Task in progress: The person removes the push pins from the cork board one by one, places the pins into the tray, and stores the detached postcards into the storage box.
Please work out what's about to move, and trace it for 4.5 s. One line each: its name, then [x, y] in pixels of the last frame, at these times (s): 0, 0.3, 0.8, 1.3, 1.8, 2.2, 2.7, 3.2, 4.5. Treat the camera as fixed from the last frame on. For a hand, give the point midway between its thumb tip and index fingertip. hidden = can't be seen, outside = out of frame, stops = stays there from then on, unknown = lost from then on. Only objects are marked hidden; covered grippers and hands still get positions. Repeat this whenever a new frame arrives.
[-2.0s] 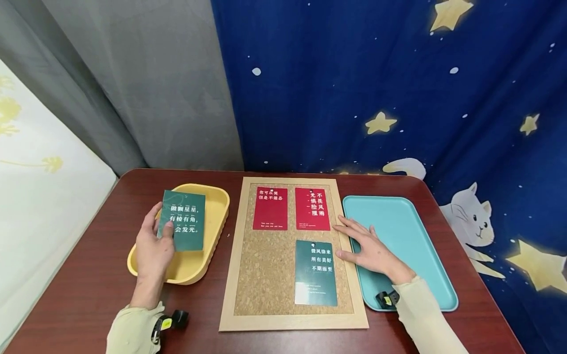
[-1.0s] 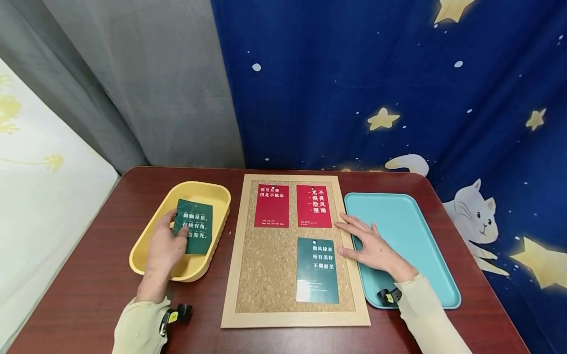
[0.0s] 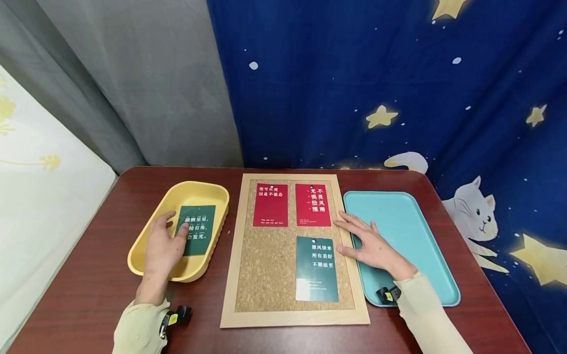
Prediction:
left hand: [173, 219] [173, 218] [179, 214] [194, 212] [214, 216] [232, 221] [249, 229] [268, 240] [299, 267]

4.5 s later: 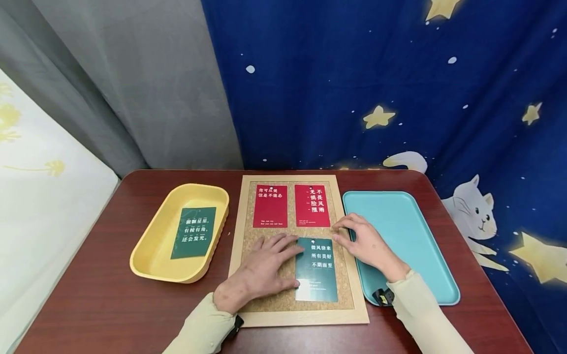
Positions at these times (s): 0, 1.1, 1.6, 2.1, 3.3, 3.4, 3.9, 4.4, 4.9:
right hand: [328, 234] [321, 237] [318, 238] [313, 240] stops

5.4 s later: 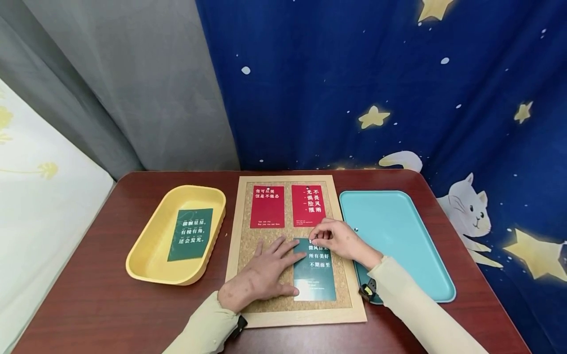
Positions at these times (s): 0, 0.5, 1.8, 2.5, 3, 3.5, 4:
small silver push pin: [310, 242] [311, 242] [311, 242] [312, 239] [319, 235] [330, 231] [336, 231]
right hand: [306, 243] [306, 243] [306, 244] [309, 240] [316, 235] [327, 231] [332, 232]

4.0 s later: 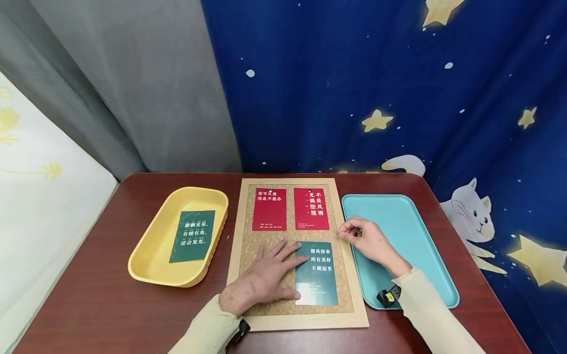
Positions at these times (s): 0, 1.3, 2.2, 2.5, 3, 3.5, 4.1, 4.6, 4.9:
small silver push pin: [338, 234] [355, 234] [361, 236] [363, 237] hidden hidden hidden hidden hidden
right hand: [335, 235] [351, 232] [359, 232] [359, 231] [352, 231] [338, 237] [331, 240] [328, 243] [328, 244]

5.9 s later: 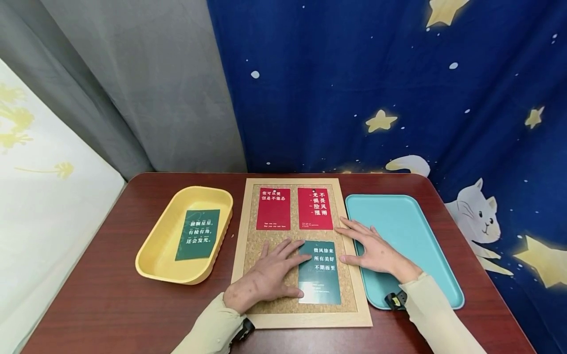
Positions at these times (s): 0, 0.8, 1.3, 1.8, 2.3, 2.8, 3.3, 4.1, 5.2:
green postcard with right-aligned white text: [319, 272] [319, 272] [319, 272] [317, 271] [314, 269] [315, 264] [315, 256] [314, 251] [305, 247]
left hand: [303, 276] [300, 260] [300, 256] [300, 258] [297, 254] [299, 248] [299, 240] [297, 235] [288, 229]

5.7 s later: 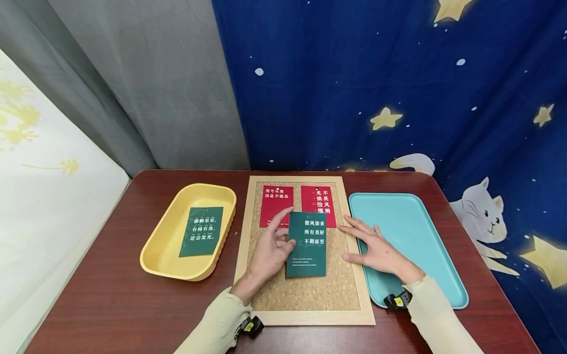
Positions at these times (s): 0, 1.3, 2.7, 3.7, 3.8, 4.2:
green postcard with right-aligned white text: [307, 244] [300, 240] [290, 234] [276, 227] [275, 227] [271, 226]
left hand: [289, 225] [282, 220] [269, 215] [253, 210] [251, 210] [247, 209]

